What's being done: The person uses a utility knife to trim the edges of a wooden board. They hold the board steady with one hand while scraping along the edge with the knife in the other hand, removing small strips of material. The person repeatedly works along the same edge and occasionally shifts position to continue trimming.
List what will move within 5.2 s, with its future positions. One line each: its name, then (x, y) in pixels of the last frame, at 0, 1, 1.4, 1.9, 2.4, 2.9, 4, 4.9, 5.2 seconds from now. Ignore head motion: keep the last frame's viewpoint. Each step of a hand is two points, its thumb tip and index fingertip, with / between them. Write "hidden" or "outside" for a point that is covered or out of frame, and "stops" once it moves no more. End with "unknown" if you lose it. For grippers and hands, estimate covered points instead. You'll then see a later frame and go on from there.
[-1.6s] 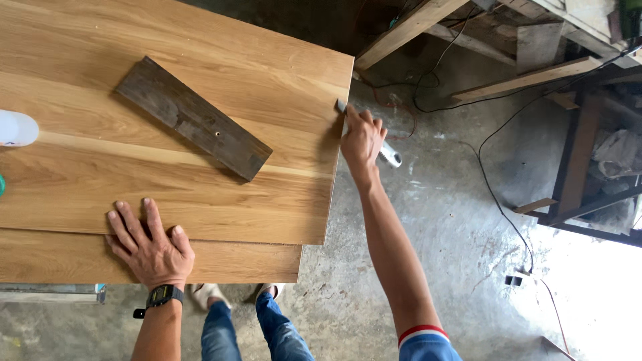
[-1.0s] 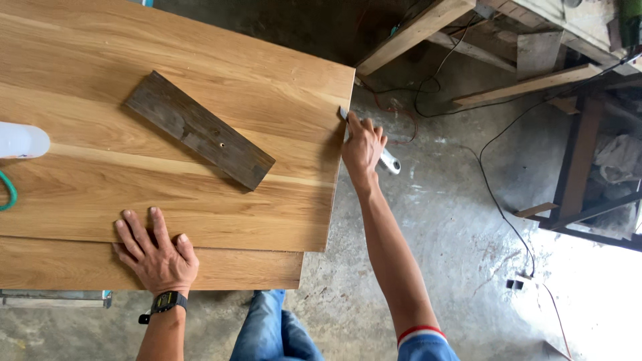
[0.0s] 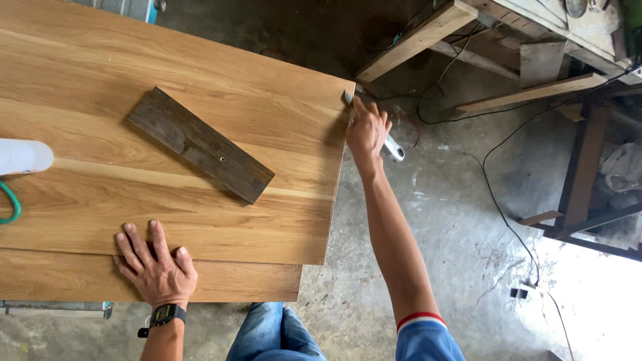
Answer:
white utility knife: (375, 127) (359, 312) outside (343, 355) (348, 325) (349, 290) (310, 294) (303, 295) (300, 296)
left hand: (179, 247)/(154, 223) (306, 274)/(309, 245) (330, 201)/(343, 180) (324, 244)/(336, 224) (280, 303)/(279, 288) (183, 254)/(159, 229) (214, 265)/(218, 236) (126, 259)/(130, 228) (127, 260)/(130, 230)
right hand: (362, 113)/(354, 97) (357, 291)/(353, 286) (337, 346)/(337, 346) (351, 331)/(345, 319) (346, 307)/(344, 291) (330, 273)/(327, 257) (312, 287)/(326, 273) (308, 275)/(323, 265) (307, 273)/(321, 267)

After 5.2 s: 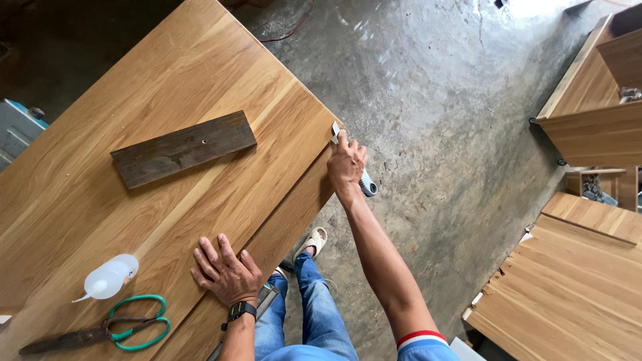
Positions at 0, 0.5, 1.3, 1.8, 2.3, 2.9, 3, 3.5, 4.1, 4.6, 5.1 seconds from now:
white utility knife: (354, 161) (354, 161) (361, 154) (369, 139) (372, 128) (373, 119) (371, 117) (372, 123) (372, 116) stops
left hand: (242, 251)/(220, 237) (242, 251)/(221, 237) (242, 251)/(220, 236) (241, 251)/(221, 237) (243, 251)/(224, 237) (250, 241)/(229, 237) (249, 239)/(226, 232) (250, 231)/(226, 228) stops
right hand: (341, 145)/(344, 132) (344, 148)/(343, 131) (346, 149)/(345, 126) (353, 132)/(345, 119) (365, 132)/(345, 124) (363, 124)/(343, 124) (364, 123)/(343, 124) (364, 126)/(344, 123) (364, 122)/(341, 122) (360, 121)/(341, 120) (360, 118)/(337, 117)

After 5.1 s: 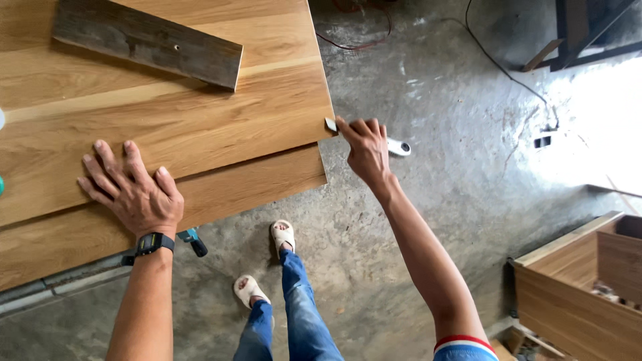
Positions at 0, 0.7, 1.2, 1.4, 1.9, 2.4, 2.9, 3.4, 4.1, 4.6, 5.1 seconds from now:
white utility knife: (369, 138) (369, 136) (368, 135) (369, 141) (367, 132) (367, 133) (364, 125) (366, 127) (363, 118) (361, 106) (362, 108)
right hand: (359, 138)/(337, 120) (362, 141)/(338, 119) (360, 140)/(337, 119) (360, 144)/(339, 122) (359, 139)/(336, 114) (358, 134)/(336, 116) (354, 129)/(334, 107) (357, 132)/(335, 108) (351, 117)/(332, 99) (349, 104)/(329, 87) (349, 106)/(331, 90)

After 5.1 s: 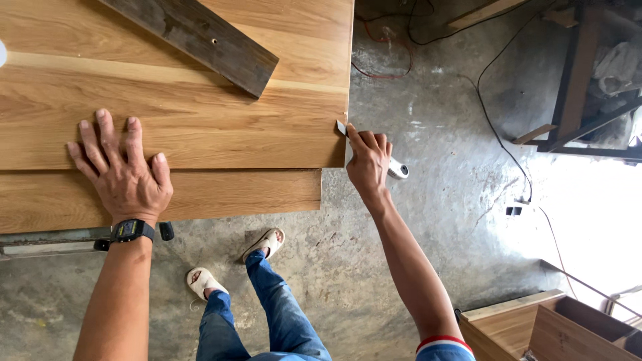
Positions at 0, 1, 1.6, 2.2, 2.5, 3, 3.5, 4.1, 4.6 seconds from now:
white utility knife: (373, 151) (373, 139) (373, 131) (373, 124) (374, 123) (374, 127) (375, 107) (370, 229) (356, 295)
left hand: (159, 152)/(134, 120) (161, 151)/(135, 120) (158, 148)/(134, 118) (161, 149)/(135, 118) (161, 149)/(135, 118) (161, 149)/(137, 118) (162, 147)/(135, 116) (222, 177)/(233, 149) (350, 155)/(352, 108)
right hand: (361, 145)/(349, 126) (361, 132)/(349, 114) (360, 126)/(348, 106) (360, 125)/(350, 96) (360, 116)/(350, 96) (361, 122)/(350, 101) (361, 104)/(352, 79) (380, 206)/(371, 206) (355, 281)/(354, 275)

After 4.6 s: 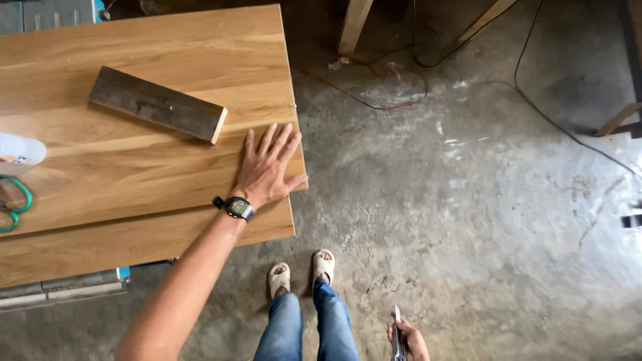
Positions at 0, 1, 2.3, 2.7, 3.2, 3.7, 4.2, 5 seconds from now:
white utility knife: (398, 339) (344, 182) (337, 140) (337, 138) (337, 131) (332, 122) (331, 120) (329, 112)
left hand: (308, 177)/(299, 134) (273, 213)/(276, 190) (274, 205)/(273, 195) (273, 204)/(273, 195) (273, 204)/(272, 196) stops
right hand: (395, 321)/(393, 314) (332, 179)/(328, 163) (307, 138)/(304, 132) (305, 137)/(298, 129) (306, 130)/(297, 120) (302, 119)/(295, 112) (300, 118)/(293, 108) (299, 110)/(290, 102)

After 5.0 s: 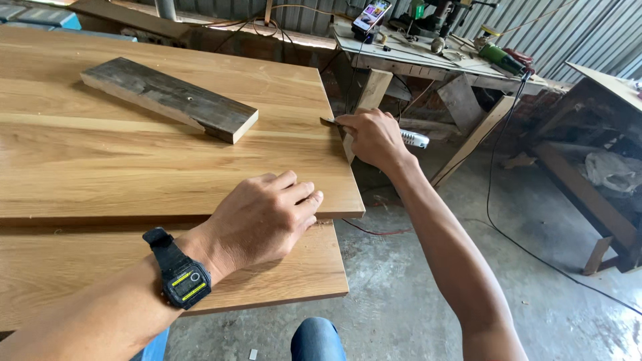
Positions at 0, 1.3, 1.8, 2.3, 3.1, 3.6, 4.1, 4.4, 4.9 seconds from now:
white utility knife: (379, 131) (378, 129) (383, 158) (386, 148) (385, 150) (382, 143) stops
left hand: (313, 220)/(311, 210) (277, 163)/(262, 174) (243, 153)/(231, 118) (198, 154)/(168, 130) (194, 142)/(166, 124) stops
right hand: (345, 127)/(334, 121) (352, 132)/(339, 121) (359, 157)/(345, 147) (365, 156)/(346, 136) (366, 160)/(345, 138) (363, 154)/(344, 130) stops

